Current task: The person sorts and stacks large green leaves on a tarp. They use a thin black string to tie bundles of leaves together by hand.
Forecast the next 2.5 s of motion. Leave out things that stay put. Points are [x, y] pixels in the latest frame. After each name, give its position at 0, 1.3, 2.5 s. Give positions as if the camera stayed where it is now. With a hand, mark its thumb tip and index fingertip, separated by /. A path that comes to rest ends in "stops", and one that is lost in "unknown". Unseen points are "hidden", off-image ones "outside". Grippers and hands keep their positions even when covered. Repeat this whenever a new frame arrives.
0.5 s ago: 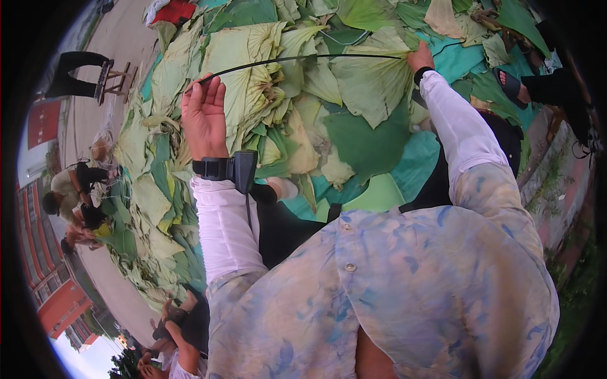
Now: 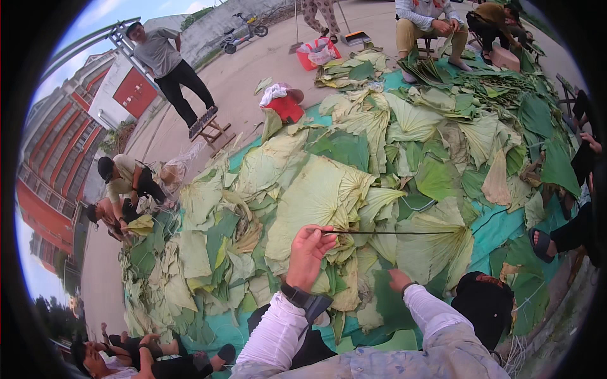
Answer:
large dark green leaf: [396, 303] [386, 311] [339, 344]
left hand: [313, 232]/[316, 229] [321, 232]/[324, 230] [359, 241]/[368, 236]
right hand: [390, 282]/[387, 272] [386, 287]/[385, 285] [377, 242]/[379, 245]

